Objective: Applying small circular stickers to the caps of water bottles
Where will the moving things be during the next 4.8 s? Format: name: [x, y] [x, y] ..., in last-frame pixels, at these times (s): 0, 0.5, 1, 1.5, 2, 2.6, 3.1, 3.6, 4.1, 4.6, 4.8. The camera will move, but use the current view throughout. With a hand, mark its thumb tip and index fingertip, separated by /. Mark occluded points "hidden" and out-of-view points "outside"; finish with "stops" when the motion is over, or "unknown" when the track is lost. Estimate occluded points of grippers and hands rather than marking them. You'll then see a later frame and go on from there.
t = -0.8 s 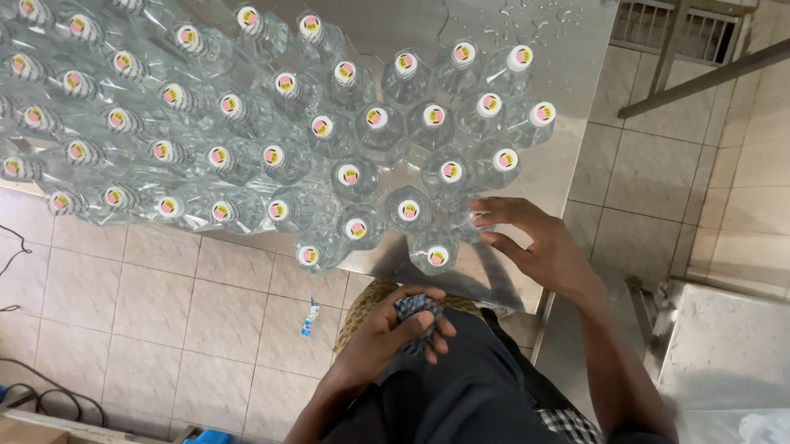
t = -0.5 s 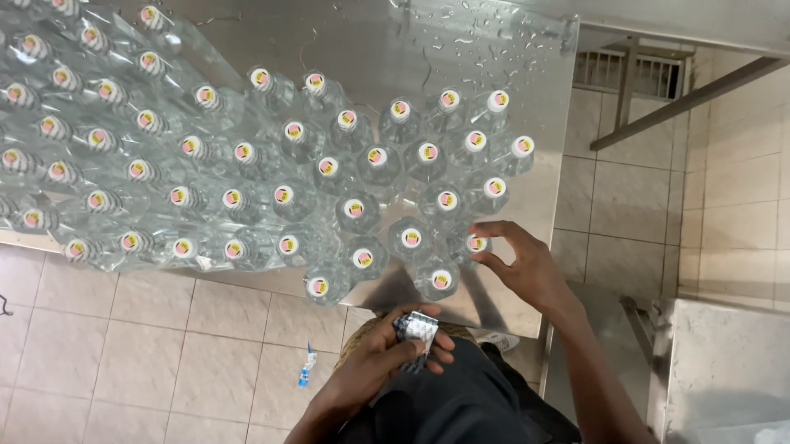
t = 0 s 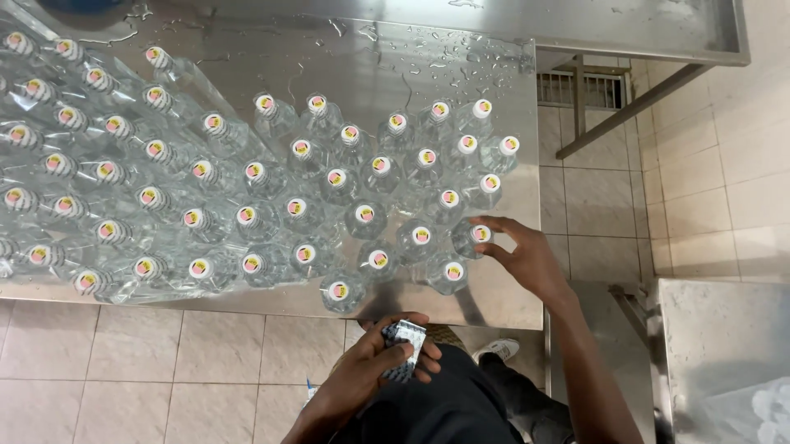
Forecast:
stack of patterned plastic cap seals: [404, 347] [424, 344] [467, 318] [441, 301] [443, 293] [447, 281] [462, 282] [441, 289] [435, 286] [437, 285] [447, 277]
clear plastic cap seal: hidden hidden [487, 303] [485, 157] [488, 179] stops
clear plastic cap seal: hidden hidden hidden hidden hidden hidden [478, 259] [456, 121] [466, 139] stops
left hand: [412, 344]/[427, 322] [429, 347]/[446, 317] [481, 312]/[489, 297] [451, 292]/[458, 280] [453, 284]/[459, 277] [452, 285]/[462, 266] [471, 279]/[478, 263] [448, 281]/[457, 272] [444, 277]/[453, 268] [447, 276]/[454, 270] [456, 271]/[463, 268]
right hand: [474, 246]/[472, 219] [502, 247]/[502, 214] [481, 297]/[475, 281] [496, 158]/[481, 154] [490, 193]/[489, 182] [502, 192]/[502, 154] [478, 261]/[468, 244] [463, 120]/[450, 115] [471, 154]/[465, 140] [467, 154]/[450, 134] [473, 142]/[459, 119]

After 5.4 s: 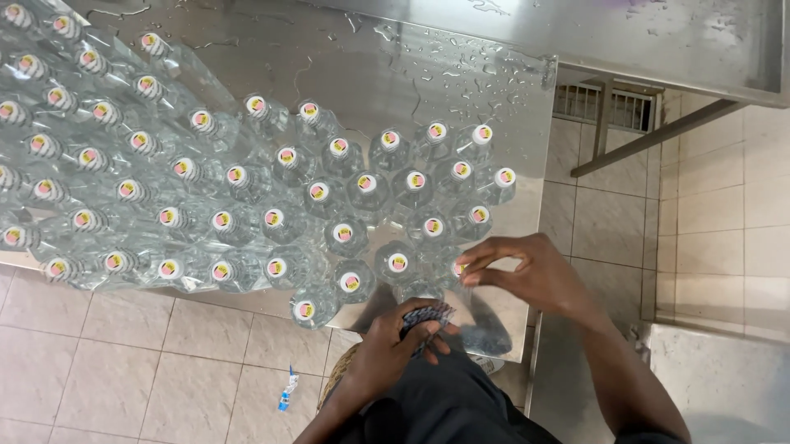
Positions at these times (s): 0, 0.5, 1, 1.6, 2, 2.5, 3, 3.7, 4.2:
stack of patterned plastic cap seals: [425, 324] [414, 320] [413, 321] [417, 330] [412, 323] [429, 317] [422, 324] [408, 320] [416, 316]
clear plastic cap seal: [462, 271] [506, 172] stops
clear plastic cap seal: hidden hidden hidden hidden hidden hidden [457, 261] [482, 116] [482, 132]
left hand: [437, 319]/[445, 311] [426, 314]/[434, 304] [427, 315]/[435, 307] [428, 322]/[437, 316] [420, 328]/[426, 302] [434, 315]/[447, 299] [434, 316]/[447, 302] [413, 311]/[425, 295] [425, 306]/[435, 292]
right hand: [464, 280]/[458, 263] [517, 170]/[506, 163] [505, 187]/[516, 150] [509, 187]/[498, 162] [502, 192]/[509, 152] [484, 240]/[488, 207] [458, 270]/[451, 251] [495, 110]/[481, 98] [484, 143]/[486, 128]

